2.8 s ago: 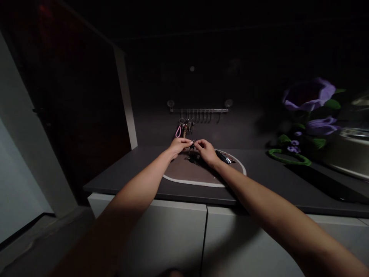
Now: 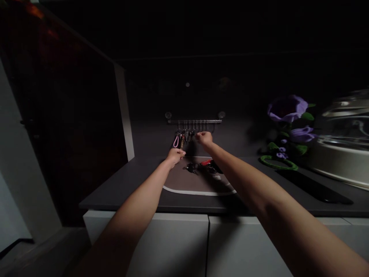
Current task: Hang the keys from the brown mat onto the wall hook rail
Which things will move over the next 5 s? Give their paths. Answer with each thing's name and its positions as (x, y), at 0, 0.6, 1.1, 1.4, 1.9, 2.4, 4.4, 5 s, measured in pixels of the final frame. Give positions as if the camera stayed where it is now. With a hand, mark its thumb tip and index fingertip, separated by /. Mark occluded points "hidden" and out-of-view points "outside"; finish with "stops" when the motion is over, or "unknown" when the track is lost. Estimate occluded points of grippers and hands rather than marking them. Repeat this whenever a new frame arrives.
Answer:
black-headed key bunch: (196, 166) (196, 166) (196, 166) (196, 166) (191, 165) (193, 162) hidden (197, 135)
left hand: (187, 153)/(186, 154) (187, 159)/(188, 157) (188, 162)/(190, 163) (188, 162)/(189, 163) (187, 156)/(188, 157) (190, 153)/(190, 153) (186, 153)/(187, 156) (185, 153)/(186, 155)

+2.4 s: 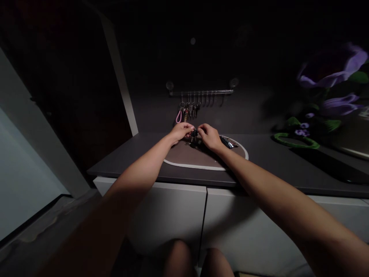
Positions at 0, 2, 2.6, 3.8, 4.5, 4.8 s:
black-headed key bunch: (195, 135) hidden (203, 108) stops
left hand: (194, 128)/(194, 129) (190, 129)/(191, 132) (189, 128)/(190, 131) (189, 130)/(190, 131) (191, 137)/(192, 136) (192, 139)/(193, 139)

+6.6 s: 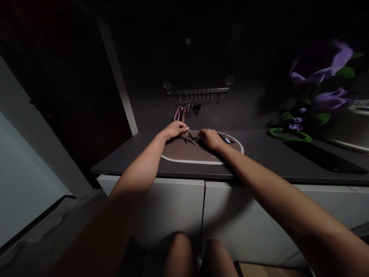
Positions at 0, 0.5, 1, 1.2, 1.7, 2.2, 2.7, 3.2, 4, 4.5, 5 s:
key bunch with long silver keys: (190, 137) (191, 131) (191, 129) (192, 129) (191, 130) (192, 129) (193, 129) (195, 130) (205, 111) stops
left hand: (190, 129)/(188, 131) (190, 123)/(188, 125) (189, 119)/(188, 123) (189, 120)/(188, 123) (190, 121)/(188, 124) (190, 122)/(189, 125) (193, 125)/(192, 125) (197, 126)/(195, 126) (198, 122)/(196, 123) (196, 123)/(195, 126) (196, 124)/(195, 126)
right hand: (201, 136)/(197, 135) (201, 136)/(197, 135) (194, 134)/(193, 127) (196, 133)/(193, 128) (194, 133)/(191, 130) (195, 131)/(192, 130) (198, 126)/(196, 126) (197, 125)/(197, 125) (204, 102)/(207, 107) (208, 97)/(207, 100) (206, 101)/(205, 103)

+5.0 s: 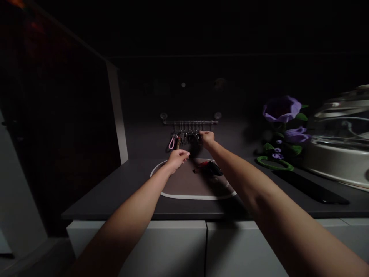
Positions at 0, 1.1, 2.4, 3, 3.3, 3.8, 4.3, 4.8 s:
key bunch with black fob: (201, 169) (201, 169) (199, 163) (189, 160) (194, 156) (197, 158) (200, 162) (206, 161)
left hand: (191, 153)/(189, 155) (203, 169)/(200, 168) (187, 146)/(186, 148) (182, 142)/(183, 141) (182, 141)/(183, 140) (184, 142)/(187, 141) (184, 142)/(187, 141) (186, 151)/(186, 154)
right hand: (198, 131)/(198, 133) (213, 152)/(210, 150) (209, 157)/(204, 155) (203, 165)/(201, 162) (201, 163)/(199, 160) (203, 158)/(198, 156) (203, 157)/(200, 157) (209, 151)/(206, 152)

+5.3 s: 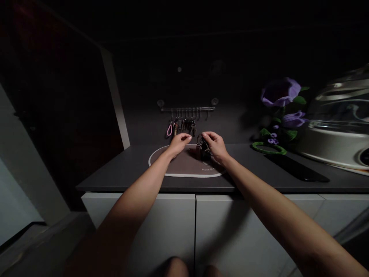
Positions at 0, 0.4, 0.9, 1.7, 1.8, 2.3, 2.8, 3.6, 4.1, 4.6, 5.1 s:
key bunch with black fob: (202, 148) (196, 151) (193, 146) (196, 134) (197, 131) hidden hidden (198, 127) stops
left hand: (193, 138)/(193, 138) (197, 141)/(196, 142) (193, 134)/(190, 136) (193, 134)/(191, 136) (192, 134)/(190, 137) (190, 135)/(189, 139) (189, 136)/(189, 139) (201, 149)/(199, 149) (213, 153)/(202, 149) (206, 158)/(199, 156) (200, 151)/(197, 151)
right hand: (204, 133)/(201, 135) (197, 141)/(199, 139) (198, 139)/(197, 138) (200, 124)/(202, 127) (200, 119)/(202, 123) unknown

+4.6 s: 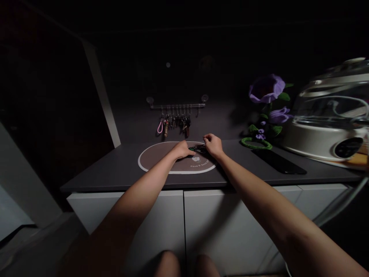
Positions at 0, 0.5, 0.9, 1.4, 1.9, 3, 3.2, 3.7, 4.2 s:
large key bunch with green-black fob: (197, 149) (191, 148) (191, 143) (189, 137) (190, 137) (194, 144) (193, 145) (191, 139) (197, 122)
left hand: (196, 154)/(188, 152) (189, 147)/(187, 147) (187, 139)/(187, 138) (182, 131)/(185, 131) (181, 130)/(185, 128) (194, 134)/(195, 134) (192, 133)/(192, 133) (189, 130)/(189, 129) (182, 130)/(183, 132)
right hand: (205, 138)/(202, 137) (204, 139)/(202, 138) (203, 139)/(200, 138) (196, 138)/(194, 135) (195, 136)/(194, 135) (197, 132)/(197, 134) (196, 134)/(195, 135) (193, 129)/(194, 130) (196, 112)/(197, 114)

